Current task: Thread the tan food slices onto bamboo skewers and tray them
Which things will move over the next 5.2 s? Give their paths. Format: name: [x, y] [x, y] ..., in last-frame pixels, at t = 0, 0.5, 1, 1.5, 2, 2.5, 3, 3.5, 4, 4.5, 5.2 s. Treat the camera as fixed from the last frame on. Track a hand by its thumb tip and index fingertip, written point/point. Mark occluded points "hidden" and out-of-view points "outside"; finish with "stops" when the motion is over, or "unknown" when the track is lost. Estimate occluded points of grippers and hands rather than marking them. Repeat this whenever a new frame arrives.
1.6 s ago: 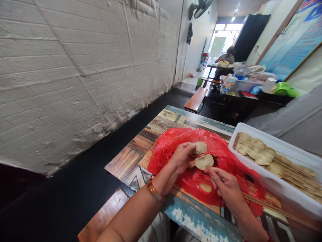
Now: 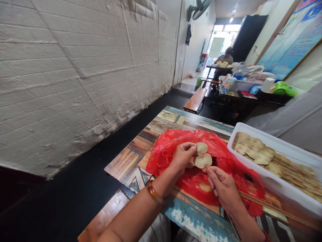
bamboo skewer with tan slice: [203, 162] [205, 161] [200, 157] [201, 156] [201, 155] [197, 153] [201, 155] [204, 159] [214, 158] [224, 155] [228, 157]
tan food slice: [201, 148] [203, 149] [196, 145] [198, 145] [198, 144] [194, 142] [198, 145] [202, 148] [210, 148] [221, 143] [224, 145]
left hand: [199, 147]/[200, 149] [198, 143]/[201, 144] [200, 147]/[200, 147] [196, 143]/[202, 144] [198, 146]/[201, 145] [197, 143]/[197, 143] [201, 147]/[200, 146] [205, 150]/[204, 149] [200, 144]/[199, 141] [193, 156]/[193, 158] [191, 166]/[189, 161]
right hand: [208, 169]/[203, 173] [209, 169]/[204, 171] [207, 170]/[201, 170] [207, 171]/[202, 170] [206, 170]/[201, 169] [206, 173]/[201, 173] [208, 172]/[203, 175] [209, 169]/[204, 173] [218, 167]/[214, 171] [229, 163]/[224, 168] [234, 166]/[226, 170]

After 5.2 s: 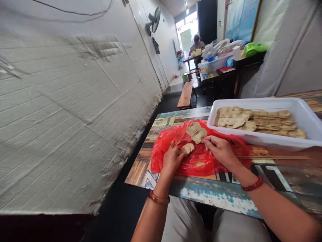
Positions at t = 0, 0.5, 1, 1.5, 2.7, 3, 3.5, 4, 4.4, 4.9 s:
bamboo skewer with tan slice: [200, 136] [199, 137] [198, 136] [195, 143] [201, 155] stops
tan food slice: [194, 128] [193, 130] [192, 129] [190, 137] [196, 149] stops
tan food slice: [185, 150] [185, 152] [181, 138] [178, 134] [179, 135] [179, 135] [181, 135] [181, 135] [182, 136] [185, 136]
left hand: [184, 154]/[182, 152] [184, 153]/[185, 153] [180, 140]/[179, 139] [177, 134]/[178, 133] [178, 136]/[178, 135] [179, 136]/[179, 135] [181, 137]/[181, 136] [181, 137]/[180, 135] [183, 137]/[183, 136] [185, 138]/[185, 137]
right hand: [204, 140]/[203, 146] [205, 142]/[205, 149] [204, 142]/[203, 147] [198, 148]/[199, 151] [205, 162]/[205, 165] [205, 162]/[205, 164] [204, 161]/[203, 164] stops

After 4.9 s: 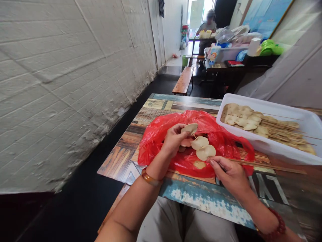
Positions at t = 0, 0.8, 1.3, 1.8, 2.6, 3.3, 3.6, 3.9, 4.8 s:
bamboo skewer with tan slice: [206, 153] [204, 154] [205, 154] [205, 153] [202, 152] [202, 149] [196, 144] [191, 143] [195, 139]
tan food slice: [200, 143] [199, 144] [199, 144] [198, 144] [196, 142] [197, 140] [189, 135] [184, 134] [189, 131]
tan food slice: [190, 129] [188, 130] [189, 130] [190, 130] [188, 130] [188, 129] [180, 126] [175, 125] [182, 123]
left hand: [192, 132]/[189, 129] [187, 129]/[187, 129] [187, 130]/[187, 131] [188, 129]/[188, 130] [187, 130]/[188, 131] [187, 129]/[193, 129] [180, 125]/[186, 126] [175, 123]/[179, 125] [179, 123]/[187, 125]
right hand: [211, 161]/[207, 164] [210, 164]/[207, 164] [210, 164]/[208, 164] [209, 163]/[206, 163] [207, 161]/[205, 163] [206, 159]/[204, 162] [201, 153]/[198, 154] [201, 152]/[199, 156] [205, 150]/[202, 154]

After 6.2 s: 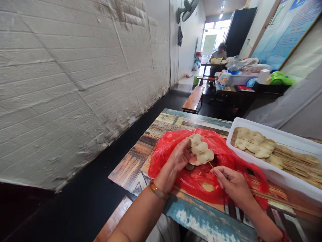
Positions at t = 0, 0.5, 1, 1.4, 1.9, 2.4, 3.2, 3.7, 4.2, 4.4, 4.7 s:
tan food slice: [200, 148] [199, 146] [201, 144] [202, 144] [201, 144] [201, 144] [200, 145] [203, 147] [207, 147] [207, 147] [202, 151]
left hand: [191, 139]/[197, 140] [205, 151]/[206, 147] [210, 155]/[208, 151] [212, 157]/[210, 154] [208, 152]/[206, 150] unknown

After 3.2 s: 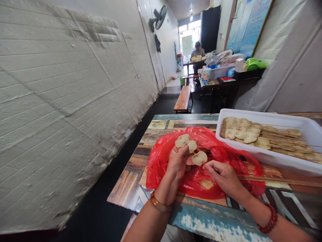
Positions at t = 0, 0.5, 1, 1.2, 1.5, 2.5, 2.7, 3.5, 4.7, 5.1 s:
bamboo skewer with tan slice: [200, 159] [200, 159] [202, 157] [203, 156] [201, 159] [200, 162] [200, 160] [199, 162] [218, 145] [217, 146]
tan food slice: [190, 146] [193, 148] [196, 147] [197, 147] [194, 151] [193, 153] [193, 152] [193, 154] [211, 136] [210, 137]
tan food slice: [182, 141] [183, 140] [185, 138] [186, 137] [184, 141] [187, 145] [188, 144] [185, 147] [206, 129] [205, 129]
left hand: [189, 146]/[188, 142] [192, 148]/[192, 146] [195, 149]/[194, 143] [197, 150]/[195, 143] [183, 143]/[182, 139] [186, 144]/[182, 139] [185, 144]/[182, 139] [189, 148]/[188, 147] [192, 160]/[191, 160] [190, 156]/[190, 158]
right hand: [207, 165]/[206, 173] [208, 165]/[207, 173] [209, 164]/[206, 171] [210, 163]/[207, 169] [208, 167]/[206, 174] [207, 168]/[206, 176] [207, 167]/[205, 174] [207, 171]/[205, 176] [224, 156]/[221, 162] [223, 156]/[221, 162]

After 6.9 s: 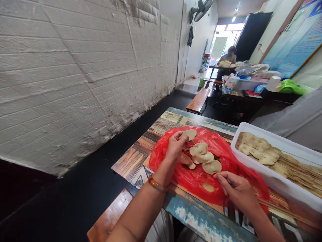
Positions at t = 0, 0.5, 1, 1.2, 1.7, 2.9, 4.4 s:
left hand: [189, 137]/[188, 134] [191, 137]/[190, 134] [192, 138]/[193, 136] [192, 138]/[192, 136] [193, 139]/[192, 136] [196, 141]/[192, 139] [190, 138]/[189, 139]

